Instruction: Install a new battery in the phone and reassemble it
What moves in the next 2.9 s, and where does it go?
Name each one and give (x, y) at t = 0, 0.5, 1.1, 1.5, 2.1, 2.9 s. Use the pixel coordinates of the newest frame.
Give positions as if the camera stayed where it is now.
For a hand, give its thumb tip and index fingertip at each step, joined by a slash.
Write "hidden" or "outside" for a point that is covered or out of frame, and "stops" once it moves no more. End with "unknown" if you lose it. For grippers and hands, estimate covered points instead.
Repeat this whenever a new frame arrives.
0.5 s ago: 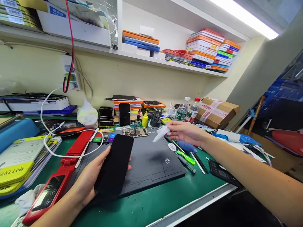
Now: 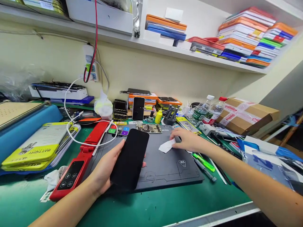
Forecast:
black smartphone: (130, 160) (131, 158) (131, 159) (131, 159) (131, 157) (130, 152)
clean white wipe: (167, 146) (159, 147) (159, 145) (155, 144) stops
small yellow squeeze bottle: (159, 116) (159, 116) (159, 116) (159, 116) (160, 113) (174, 142)
left hand: (128, 141)/(140, 146) (126, 139)/(141, 144) (127, 139)/(140, 144) (127, 138)/(141, 145) (125, 137)/(141, 143) (122, 135)/(136, 138)
right hand: (167, 140)/(167, 136) (160, 142)/(160, 142) (158, 140)/(162, 139) (162, 117)/(165, 117) (160, 110)/(163, 108) (167, 143)/(170, 141)

